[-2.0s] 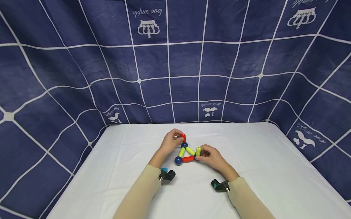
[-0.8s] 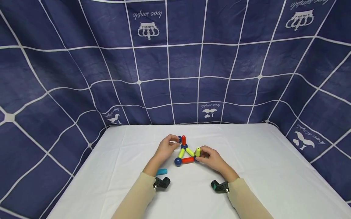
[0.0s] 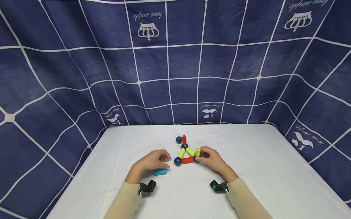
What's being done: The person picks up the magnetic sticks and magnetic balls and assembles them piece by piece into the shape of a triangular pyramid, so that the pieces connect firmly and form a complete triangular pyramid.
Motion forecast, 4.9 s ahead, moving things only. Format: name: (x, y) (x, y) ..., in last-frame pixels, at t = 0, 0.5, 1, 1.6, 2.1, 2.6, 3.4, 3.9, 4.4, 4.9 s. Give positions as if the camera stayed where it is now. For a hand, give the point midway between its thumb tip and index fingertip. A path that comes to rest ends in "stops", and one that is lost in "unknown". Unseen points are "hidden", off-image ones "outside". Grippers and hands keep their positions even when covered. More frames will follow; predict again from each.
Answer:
light blue magnetic stick: (160, 172) (160, 173) (162, 169) (173, 155) (177, 154) (178, 155) (179, 154) (181, 154) (181, 154) (183, 152)
left hand: (168, 165) (163, 174) (164, 170) (172, 154) (175, 153) (176, 155) (175, 160) (174, 154) (179, 158) (181, 156)

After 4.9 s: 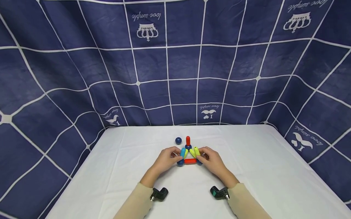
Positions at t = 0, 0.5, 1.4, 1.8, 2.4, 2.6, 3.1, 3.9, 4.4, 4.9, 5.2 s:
right hand: (195, 157) (194, 157) (194, 157) (194, 158) (195, 148) (192, 140) (186, 137) (186, 142) (186, 144) (186, 143) (188, 142)

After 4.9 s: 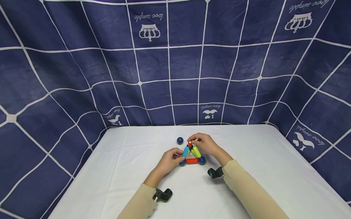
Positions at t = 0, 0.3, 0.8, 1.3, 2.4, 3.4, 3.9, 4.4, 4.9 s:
dark blue magnetic ball: (180, 141) (180, 141) (180, 141) (180, 141) (180, 141) (179, 142) (178, 140) (186, 139) (190, 141)
left hand: (182, 158) (182, 158) (182, 158) (182, 158) (178, 140) (178, 144) (177, 141) (184, 139) (188, 141)
right hand: (188, 143) (190, 141) (197, 148) (200, 155) (200, 159) stops

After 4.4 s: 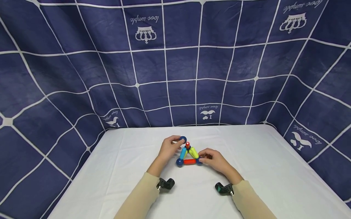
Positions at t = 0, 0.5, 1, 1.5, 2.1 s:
dark blue magnetic ball: (183, 140) (187, 142) (186, 145) (188, 145) (189, 147)
left hand: (182, 140) (185, 142) (185, 145) (186, 146) (185, 150)

